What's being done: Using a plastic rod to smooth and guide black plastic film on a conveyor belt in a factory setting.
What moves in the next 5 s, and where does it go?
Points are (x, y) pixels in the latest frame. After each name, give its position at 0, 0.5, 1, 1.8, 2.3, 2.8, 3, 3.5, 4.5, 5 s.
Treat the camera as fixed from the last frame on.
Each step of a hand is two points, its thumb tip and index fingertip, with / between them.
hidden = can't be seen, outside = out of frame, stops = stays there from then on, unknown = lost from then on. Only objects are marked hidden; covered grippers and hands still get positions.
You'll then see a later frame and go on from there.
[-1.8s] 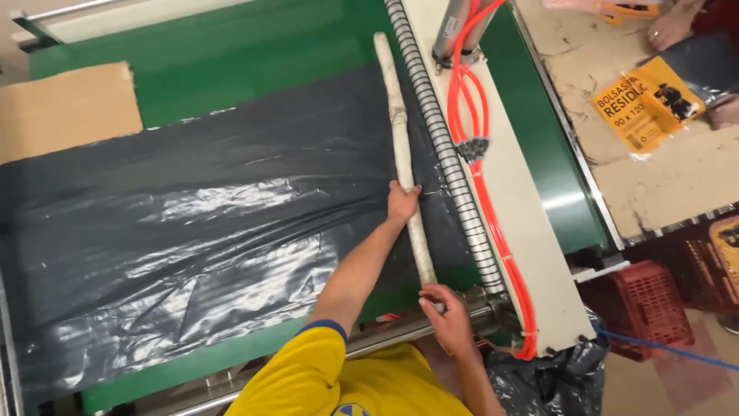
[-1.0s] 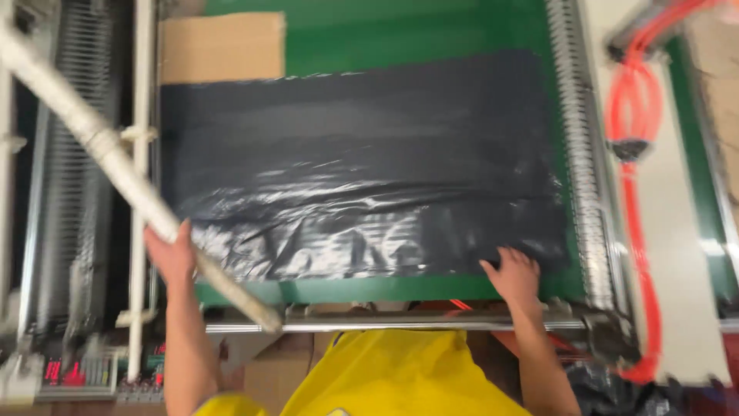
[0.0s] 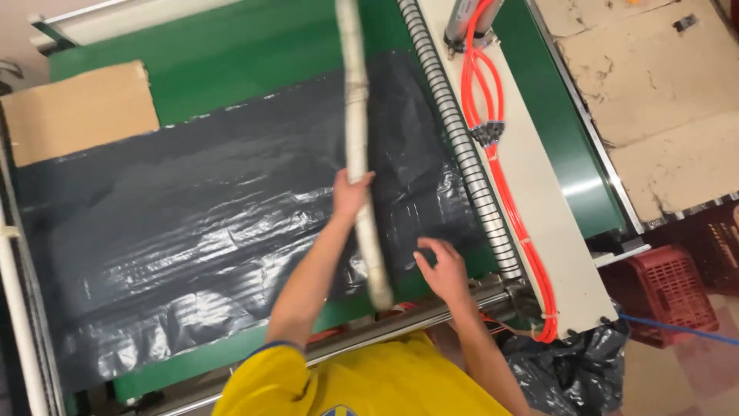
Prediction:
white plastic rod: (357, 150) outside (113, 225) (245, 174) outside (292, 198) (362, 174) (356, 182) (101, 255) (151, 251)
black plastic sheet: (248, 220) (141, 333) (141, 333) hidden hidden hidden hidden hidden hidden hidden
black plastic sheet: hidden hidden (169, 248) (255, 220) (272, 229) hidden hidden hidden hidden hidden
black plastic sheet: hidden hidden hidden hidden hidden (249, 221) (248, 222) (313, 205) (430, 166) (430, 166)
left hand: (372, 172)/(356, 171) (51, 298)/(24, 309) (140, 243)/(118, 248) (265, 201)/(243, 195) (8, 392)/outside (304, 217)/(289, 212) (371, 197)/(359, 193) (368, 196)/(356, 201) (135, 273)/(114, 272) (169, 258)/(147, 262)
right hand: (416, 253)/(418, 241) (389, 258)/(399, 238) (354, 307)/(356, 288) (402, 259)/(407, 233) (332, 288)/(336, 265) (371, 326)/(372, 304) (391, 322)/(395, 306) (389, 316)/(399, 318) (352, 306)/(363, 309) (350, 323)/(355, 326)

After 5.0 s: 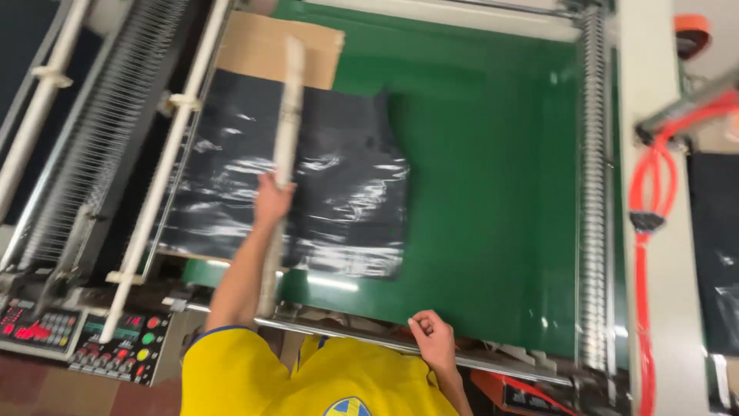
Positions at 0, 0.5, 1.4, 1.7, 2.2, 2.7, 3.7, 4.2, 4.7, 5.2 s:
white plastic rod: (283, 171) (528, 219) (173, 209) (186, 185) (180, 168) (404, 180) (222, 189) (248, 173) (523, 222) (327, 170)
black plastic sheet: (294, 173) (331, 191) (380, 198) (380, 198) (380, 198) (380, 198) hidden hidden hidden hidden
black plastic sheet: hidden hidden hidden hidden hidden (307, 182) (358, 192) (462, 208) hidden hidden
black plastic sheet: hidden hidden hidden hidden hidden hidden hidden (294, 165) (339, 194) (362, 198)
left hand: (293, 184)/(273, 178) (536, 228)/(520, 223) (195, 223)/(185, 225) (206, 208)/(193, 208) (201, 184)/(177, 182) (399, 211)/(396, 202) (243, 223)/(224, 222) (268, 186)/(246, 180) (526, 237)/(512, 229) (338, 194)/(323, 188)
right hand: (412, 321)/(414, 326) (467, 341)/(469, 344) (427, 291)/(451, 276) (416, 295)/(428, 285) (466, 319)/(469, 314) (490, 330)/(489, 325) (537, 274)/(542, 280) (491, 313)/(503, 318) (482, 347)/(485, 346) (480, 325)/(498, 310)

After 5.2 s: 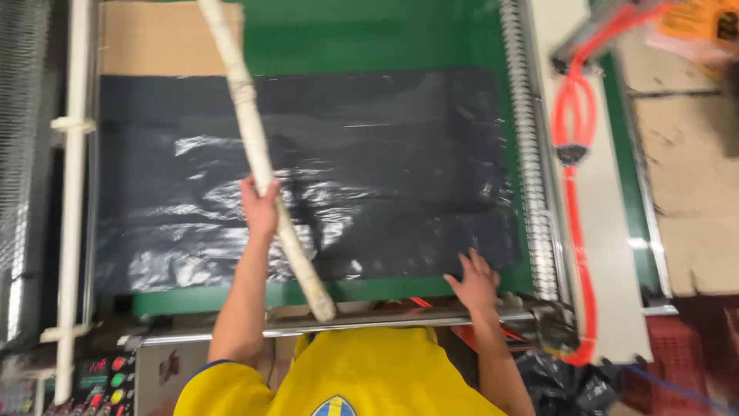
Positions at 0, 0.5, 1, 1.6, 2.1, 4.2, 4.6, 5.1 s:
white plastic rod: (257, 159) (96, 195) (449, 154) (242, 163) (94, 208) (347, 173) (467, 177) (146, 179)
black plastic sheet: (306, 179) (374, 179) hidden hidden hidden hidden hidden hidden
black plastic sheet: hidden (172, 186) (270, 184) (306, 184) (314, 194) hidden hidden hidden
black plastic sheet: hidden hidden hidden hidden hidden (219, 188) (291, 190) (300, 198)
left hand: (276, 182)/(259, 179) (126, 208)/(98, 207) (453, 176)/(430, 157) (270, 189)/(243, 182) (132, 219)/(105, 221) (331, 177)/(339, 177) (473, 183)/(462, 176) (187, 203)/(159, 200)
right hand: (446, 275)/(462, 256) (416, 293)/(418, 289) (417, 293)/(416, 289) (432, 262)/(446, 242) (374, 260)/(380, 251) (423, 308)/(421, 306) (472, 307)/(472, 303) (414, 254)/(427, 234)

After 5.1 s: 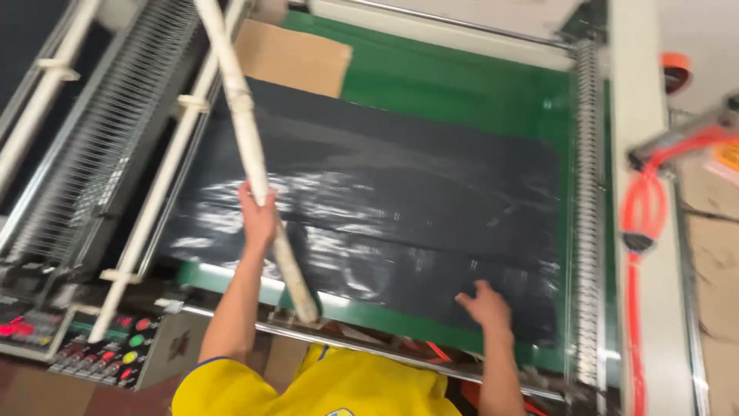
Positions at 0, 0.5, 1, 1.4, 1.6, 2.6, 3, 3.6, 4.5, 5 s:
white plastic rod: (251, 159) (208, 148) (511, 231) (416, 192) (277, 175) (485, 228) (474, 224) (169, 183) (512, 247) (232, 178)
black plastic sheet: hidden (270, 177) (346, 203) (366, 207) (371, 212) hidden hidden hidden hidden hidden
black plastic sheet: hidden hidden hidden hidden hidden (361, 196) (389, 224) (389, 224) hidden hidden
black plastic sheet: hidden hidden hidden hidden hidden hidden hidden hidden (341, 207) (374, 221)
left hand: (275, 189)/(252, 180) (229, 177)/(203, 164) (520, 231)/(506, 224) (424, 208)/(410, 197) (294, 194)/(276, 186) (497, 244)/(483, 232) (472, 242)/(463, 230) (201, 203)/(174, 198) (520, 253)/(505, 242) (251, 204)/(233, 195)
right hand: (459, 298)/(474, 283) (417, 316)/(418, 302) (494, 357)/(498, 344) (476, 321)/(483, 311) (447, 307)/(463, 292) (475, 347)/(477, 338) (470, 366)/(468, 355) (434, 303)/(441, 289) (510, 340)/(515, 336) (464, 295)/(478, 286)

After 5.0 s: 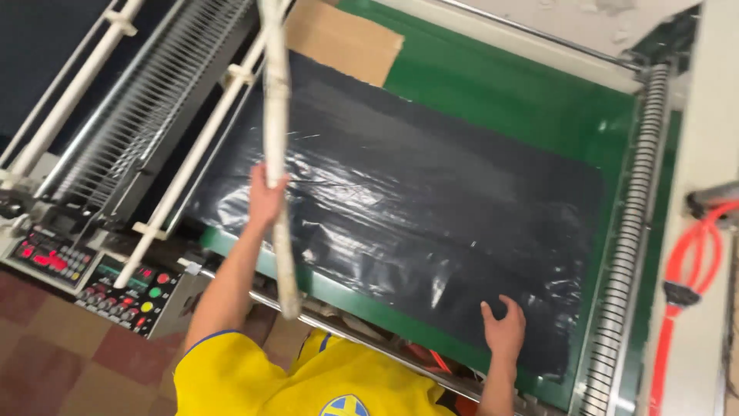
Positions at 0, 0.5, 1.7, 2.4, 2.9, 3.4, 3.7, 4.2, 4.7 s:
white plastic rod: (275, 150) (314, 148) (253, 173) (456, 225) (452, 244) (379, 221) (335, 205) (194, 139) (437, 207)
black plastic sheet: hidden (281, 147) (390, 204) hidden hidden hidden hidden hidden hidden
black plastic sheet: hidden hidden hidden (402, 211) (467, 239) (523, 263) (523, 263) hidden hidden
left hand: (290, 178)/(274, 167) (323, 169)/(308, 157) (271, 196)/(254, 189) (454, 240)/(444, 225) (456, 253)/(447, 244) (385, 226)/(377, 221) (341, 214)/(333, 206) (214, 156)/(190, 143) (454, 230)/(435, 227)
right hand: (483, 303)/(498, 296) (401, 324)/(406, 308) (462, 299)/(479, 290) (426, 350)/(429, 339) (463, 362)/(465, 351) (390, 321)/(389, 310) (369, 316)/(371, 307) (406, 331)/(407, 321) (459, 361)/(459, 350)

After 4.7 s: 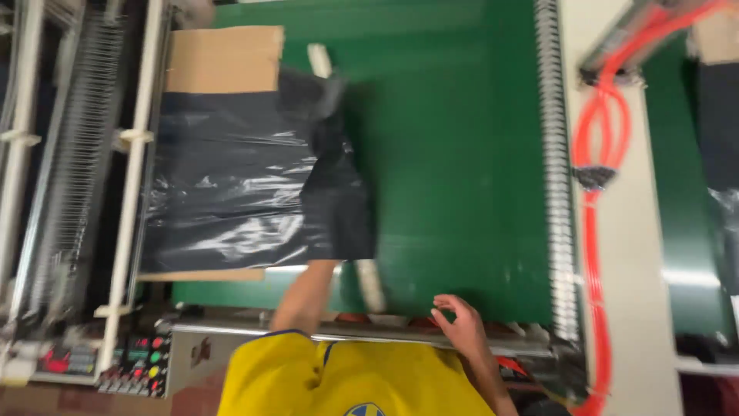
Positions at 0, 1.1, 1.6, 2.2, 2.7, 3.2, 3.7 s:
white plastic rod: (338, 179) (186, 196) (183, 190) (158, 194) (314, 166) (422, 161) (206, 178)
black plastic sheet: (254, 179) (307, 185) (297, 189) (344, 184) (483, 215) hidden hidden
black plastic sheet: hidden hidden hidden (164, 161) (285, 185) (314, 189) (325, 189)
left hand: (360, 195)/(349, 197) (221, 228)/(202, 227) (215, 224)/(192, 218) (192, 227)/(173, 221) (328, 175)/(314, 168) (429, 163)/(417, 153) (226, 207)/(211, 201)
right hand: (433, 312)/(433, 301) (470, 263)/(473, 259) (457, 282)/(481, 270) (524, 260)/(531, 263) (492, 296)/(507, 301) (471, 253)/(493, 239) (504, 247)/(514, 245)

